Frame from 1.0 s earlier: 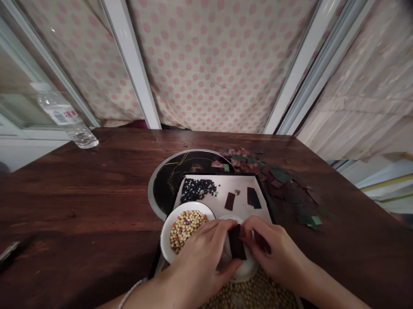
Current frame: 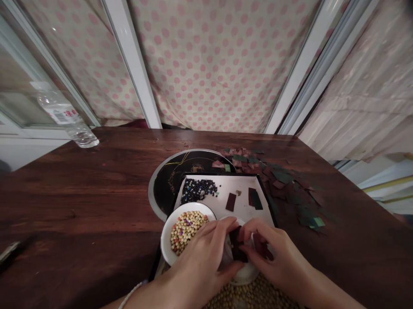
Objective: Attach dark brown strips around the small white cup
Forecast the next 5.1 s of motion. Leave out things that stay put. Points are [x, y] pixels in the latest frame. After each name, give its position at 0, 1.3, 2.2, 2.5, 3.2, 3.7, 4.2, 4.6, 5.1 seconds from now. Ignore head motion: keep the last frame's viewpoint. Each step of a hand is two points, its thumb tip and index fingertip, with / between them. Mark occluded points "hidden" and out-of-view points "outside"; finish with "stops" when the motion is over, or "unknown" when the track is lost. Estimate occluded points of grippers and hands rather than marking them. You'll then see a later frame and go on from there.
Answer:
right hand: [248, 249]/[245, 246] [254, 247]/[255, 256] [249, 240]/[260, 248] [254, 254]/[264, 259] [251, 241]/[255, 250] [256, 248]/[257, 256] [251, 241]/[259, 247] [253, 237]/[272, 233] [268, 233]/[275, 231]

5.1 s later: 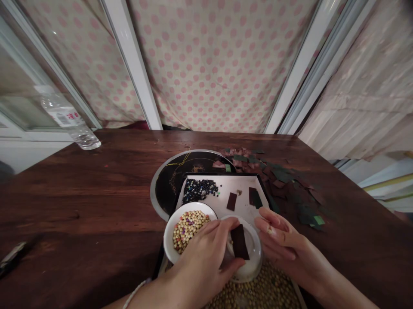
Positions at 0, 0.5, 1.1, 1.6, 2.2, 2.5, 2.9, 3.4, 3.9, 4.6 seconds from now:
left hand: [236, 259]/[239, 226] [239, 261]/[244, 234] [234, 262]/[237, 224] stops
right hand: [268, 231]/[275, 229] [225, 211]/[244, 207] [241, 246]/[243, 243] [249, 242]/[248, 243] [251, 239]/[250, 248] [255, 239]/[251, 246] [257, 238]/[253, 246] [251, 238]/[254, 241] [252, 245]/[247, 238] [248, 241]/[256, 238]

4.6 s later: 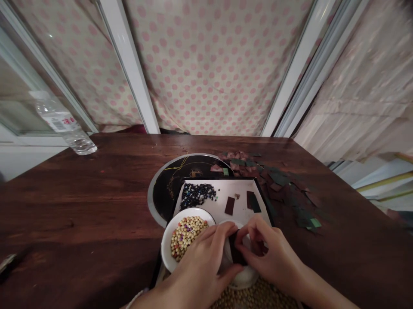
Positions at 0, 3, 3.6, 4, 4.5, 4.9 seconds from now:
dark brown rectangular strip: [237, 249] [244, 274] [239, 265] [240, 270] [238, 271] [237, 269]
left hand: [234, 266]/[238, 229] [231, 283]/[239, 266] [232, 277]/[241, 246] [236, 279]/[245, 248] [235, 280]/[241, 248] [235, 280]/[239, 244]
right hand: [247, 246]/[255, 243] outside outside outside [242, 256]/[241, 260] [242, 257]/[251, 257]

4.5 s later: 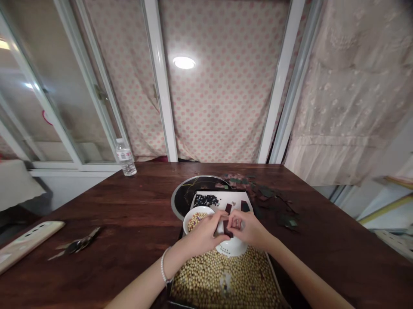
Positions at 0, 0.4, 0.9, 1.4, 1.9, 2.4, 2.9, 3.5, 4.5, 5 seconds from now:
left hand: [228, 239]/[231, 219] [228, 241]/[230, 219] [227, 231]/[218, 195] [177, 170]/[169, 156] [222, 143]/[238, 138] [222, 156]/[232, 147] [224, 212]/[242, 200] [218, 205]/[228, 191] [225, 247]/[224, 202] [229, 249]/[228, 205]
right hand: [232, 228]/[231, 227] [233, 229]/[236, 225] [225, 204]/[230, 205] [230, 185]/[222, 182] [240, 150]/[232, 135] [242, 152]/[232, 139] [256, 172]/[240, 175] [201, 288]/[201, 291] [227, 226]/[222, 228] [229, 225]/[224, 226]

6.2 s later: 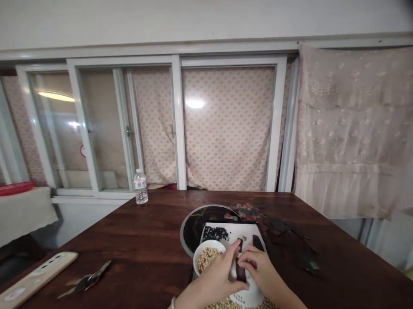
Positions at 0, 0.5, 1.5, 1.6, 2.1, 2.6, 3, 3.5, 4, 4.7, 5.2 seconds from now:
left hand: [246, 296]/[240, 241] [243, 289]/[241, 243] [244, 284]/[242, 242] [244, 284]/[242, 242] [245, 285]/[242, 244] [245, 284]/[245, 254] [245, 285]/[246, 263] [245, 286]/[241, 242] stops
right hand: [243, 262]/[239, 269] [244, 262]/[240, 267] [245, 262]/[242, 272] [245, 260]/[242, 269] [245, 259]/[242, 268] [245, 238]/[243, 246] [227, 238]/[224, 243] [245, 265]/[242, 271] [244, 266]/[239, 263] stops

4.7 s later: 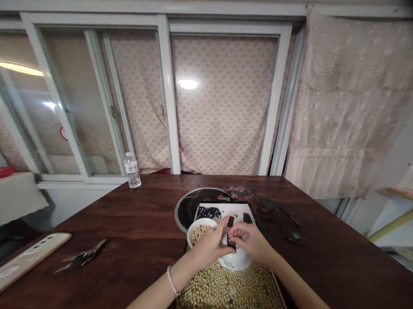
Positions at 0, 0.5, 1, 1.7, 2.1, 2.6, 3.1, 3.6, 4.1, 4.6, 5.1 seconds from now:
left hand: [234, 255]/[232, 218] [234, 255]/[232, 218] [235, 255]/[233, 220] [236, 256]/[235, 224] [235, 257]/[234, 226] [235, 258]/[233, 247] [235, 257]/[230, 236] [236, 256]/[230, 235] stops
right hand: [233, 239]/[229, 238] [231, 239]/[228, 238] [235, 240]/[231, 239] [236, 240]/[240, 236] [237, 242]/[243, 241] [214, 219]/[213, 221] [231, 242]/[231, 243] [232, 239]/[228, 241] [235, 240]/[233, 243] [237, 240]/[234, 243] [221, 217]/[219, 218]

